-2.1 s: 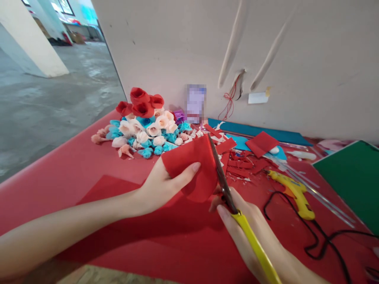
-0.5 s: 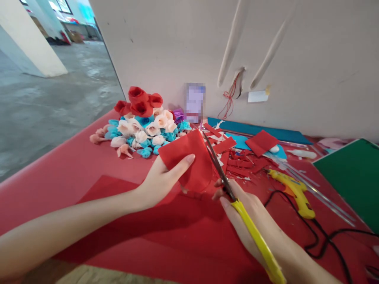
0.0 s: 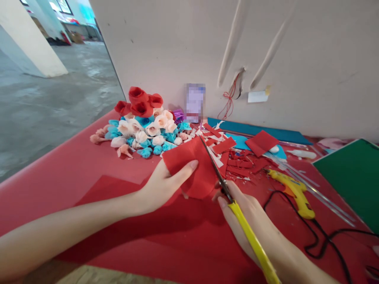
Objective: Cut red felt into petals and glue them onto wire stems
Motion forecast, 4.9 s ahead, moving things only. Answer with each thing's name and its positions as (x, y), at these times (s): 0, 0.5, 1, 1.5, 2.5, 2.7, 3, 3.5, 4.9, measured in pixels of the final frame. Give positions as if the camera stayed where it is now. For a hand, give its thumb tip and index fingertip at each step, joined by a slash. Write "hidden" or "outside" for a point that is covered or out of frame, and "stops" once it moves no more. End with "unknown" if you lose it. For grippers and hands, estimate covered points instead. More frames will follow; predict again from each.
yellow and red handled scissors: (232, 202) (231, 202) (229, 195) (228, 199) (234, 181) (236, 168) (230, 169) (237, 174) (237, 174)
red felt petal piece: (193, 166) (193, 166) (192, 163) (192, 165) (198, 175) (200, 176) (202, 179) (203, 190) (209, 161)
left hand: (196, 160)/(194, 165) (197, 161)/(195, 166) (196, 157)/(194, 160) (197, 158)/(197, 162) (202, 170)/(202, 171) (203, 172)/(202, 173) (205, 175)/(202, 183) (209, 188)/(211, 187) (204, 174)/(204, 182)
right hand: (224, 197)/(220, 200) (219, 196)/(222, 203) (217, 193)/(217, 205) (217, 198)/(215, 203) (223, 177)/(228, 194) (236, 174)/(235, 178) (234, 176)/(234, 175) (212, 199)/(216, 181) unknown

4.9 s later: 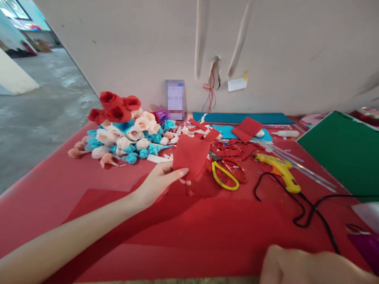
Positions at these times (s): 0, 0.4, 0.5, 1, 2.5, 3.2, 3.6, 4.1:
red felt petal piece: (191, 156) (189, 152) (188, 152) (187, 150) (197, 176) (195, 171) (189, 167) (192, 178)
left hand: (188, 169)/(189, 177) (186, 165)/(188, 173) (186, 166)/(187, 173) (182, 164)/(184, 169) (188, 167)/(192, 178) (194, 179)/(197, 184) (191, 176)/(192, 192) (192, 183)/(192, 196)

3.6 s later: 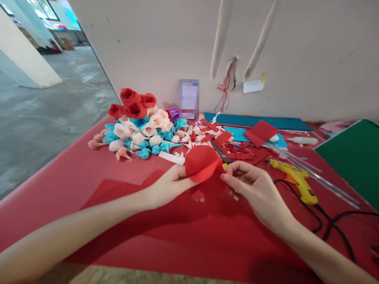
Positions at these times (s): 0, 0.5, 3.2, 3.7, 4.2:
red felt petal piece: (204, 167) (207, 178) (221, 168) (221, 179) (208, 190)
right hand: (223, 173)/(227, 177) (229, 170)/(236, 181) (234, 169)/(230, 168) (231, 168)/(230, 175) (216, 187)/(217, 195)

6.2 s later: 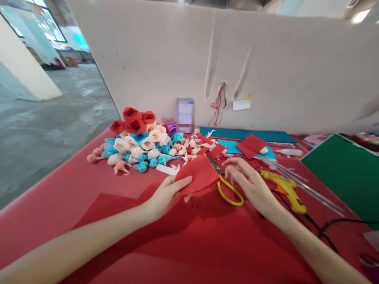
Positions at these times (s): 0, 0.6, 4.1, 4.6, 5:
red felt petal piece: (198, 174) (186, 162) (193, 171) (194, 169) (194, 168)
left hand: (192, 178)/(186, 198) (180, 167)/(170, 186) (181, 179)/(188, 195) (179, 178)/(187, 189) (179, 175)/(182, 191)
right hand: (227, 170)/(222, 170) (236, 189)/(231, 168) unknown

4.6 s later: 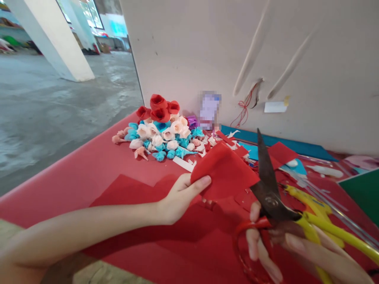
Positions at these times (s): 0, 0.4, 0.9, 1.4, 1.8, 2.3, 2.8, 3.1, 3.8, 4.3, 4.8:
yellow and red handled scissors: hidden hidden (274, 213) (271, 212) (271, 214) (254, 183) (239, 180) stops
red felt petal piece: (224, 171) (223, 169) (225, 179) (224, 177) (224, 186) (221, 175) (218, 166) (223, 167) (181, 202) (178, 171) (174, 173)
long red felt sheet: (175, 237) (175, 237) (175, 237) (175, 237) (175, 237) (175, 237) (175, 237) (175, 237) (175, 237) (182, 228) (174, 244)
left hand: (206, 178)/(212, 190) (205, 174)/(206, 192) (212, 182)/(211, 201) (209, 179)/(208, 200) (213, 187)/(210, 208) (213, 177)/(207, 199) (211, 169)/(211, 181) (216, 176)/(220, 170) (177, 184)/(184, 193) (146, 194)/(154, 180) (131, 209)/(142, 212)

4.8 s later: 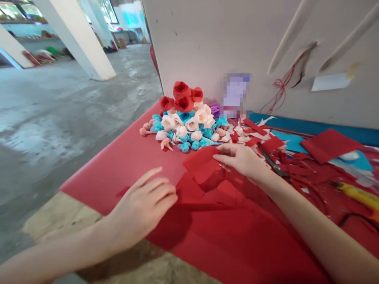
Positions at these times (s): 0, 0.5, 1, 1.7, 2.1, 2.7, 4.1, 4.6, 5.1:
red felt petal piece: (203, 165) (193, 187) (195, 179) (230, 191) (241, 182) (245, 175) stops
long red felt sheet: (207, 234) (198, 231) (205, 226) (204, 218) (197, 220) stops
left hand: (167, 198)/(177, 202) (151, 247)/(177, 241) (167, 195)/(182, 186) (183, 214)/(192, 214) (183, 215)/(189, 216) (174, 150)/(173, 156) (186, 171)/(186, 170) (182, 159)/(185, 151) (183, 153)/(186, 146)
right hand: (213, 157)/(215, 158) (203, 175)/(201, 175) (204, 176)/(201, 170) (234, 190)/(226, 187) (245, 181)/(237, 179) (267, 211)/(255, 213) (217, 184)/(211, 186) (277, 217)/(257, 208) (284, 218)/(265, 210)

